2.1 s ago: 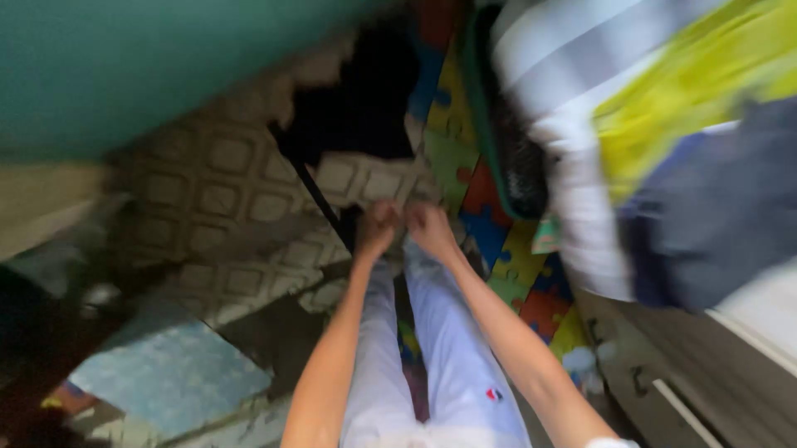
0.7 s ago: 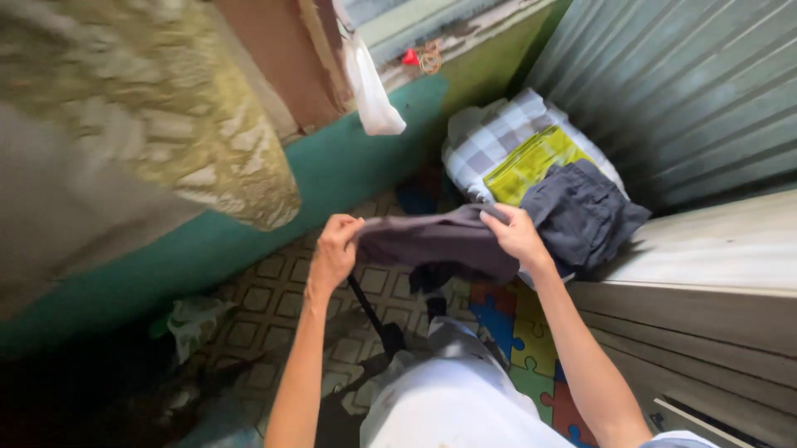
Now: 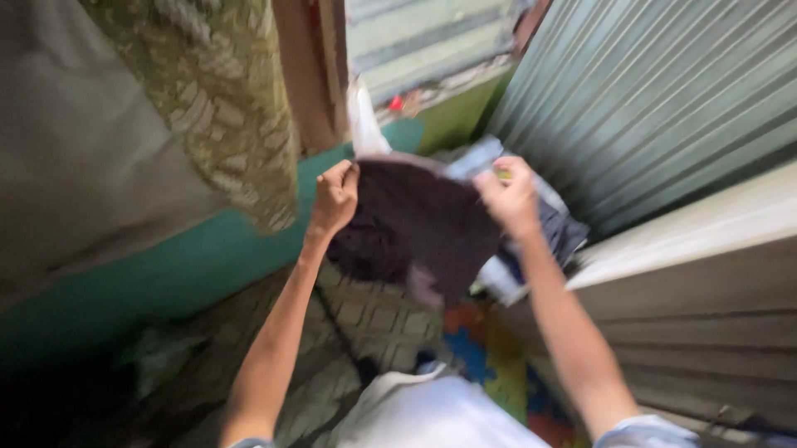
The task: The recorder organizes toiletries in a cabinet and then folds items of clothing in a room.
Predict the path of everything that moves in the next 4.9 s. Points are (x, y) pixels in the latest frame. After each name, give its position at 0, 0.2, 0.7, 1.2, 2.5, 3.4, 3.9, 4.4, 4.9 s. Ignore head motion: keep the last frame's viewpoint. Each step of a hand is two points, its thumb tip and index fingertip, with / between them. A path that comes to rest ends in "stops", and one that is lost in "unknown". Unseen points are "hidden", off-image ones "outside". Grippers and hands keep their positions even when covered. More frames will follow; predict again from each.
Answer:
dark purple-black shorts: (417, 224) (402, 249) (409, 242) (426, 228) (426, 248) (425, 230) (431, 213) (446, 199) (465, 198)
left hand: (353, 165)/(349, 177) (407, 162)/(412, 161) (378, 220)/(376, 193) (361, 203)/(371, 189) (368, 208)/(372, 204) (383, 181)/(366, 197) (408, 149)/(444, 177) (436, 191)/(432, 173) (452, 216)/(448, 165)
right hand: (480, 177)/(497, 165) (401, 239)/(431, 228) (450, 216)/(459, 188) (509, 204)/(495, 186) (518, 208)/(508, 209) (488, 195)/(486, 196) (444, 208)/(450, 169) (498, 177)/(497, 164) (503, 189)/(506, 172)

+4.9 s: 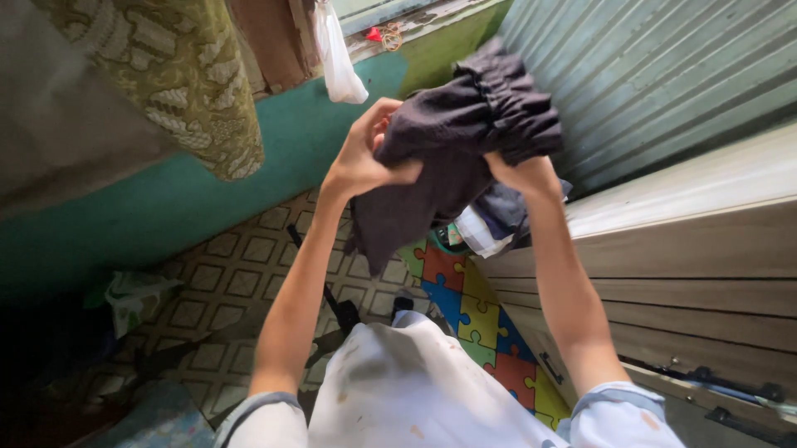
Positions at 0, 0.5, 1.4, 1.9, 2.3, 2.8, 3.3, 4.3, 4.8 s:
dark purple-black shorts: (442, 149) (469, 132) (404, 212) (414, 200) (451, 205) (655, 81) (530, 175) (512, 187) (517, 187)
left hand: (418, 171)/(416, 111) (410, 204)/(416, 179) (392, 176)/(401, 180) (399, 161)/(395, 155) (444, 152)/(441, 137) (655, 21)/outside (471, 193)/(475, 184) (492, 184)/(481, 164) (502, 183)/(490, 159)
right hand: (482, 141)/(486, 121) (554, 42)/(586, 14) (435, 186)/(420, 179) (430, 191)/(447, 161) (492, 180)/(502, 172) (700, 76)/(730, 71) (498, 225)/(504, 218) (523, 201)/(532, 224) (523, 201)/(539, 224)

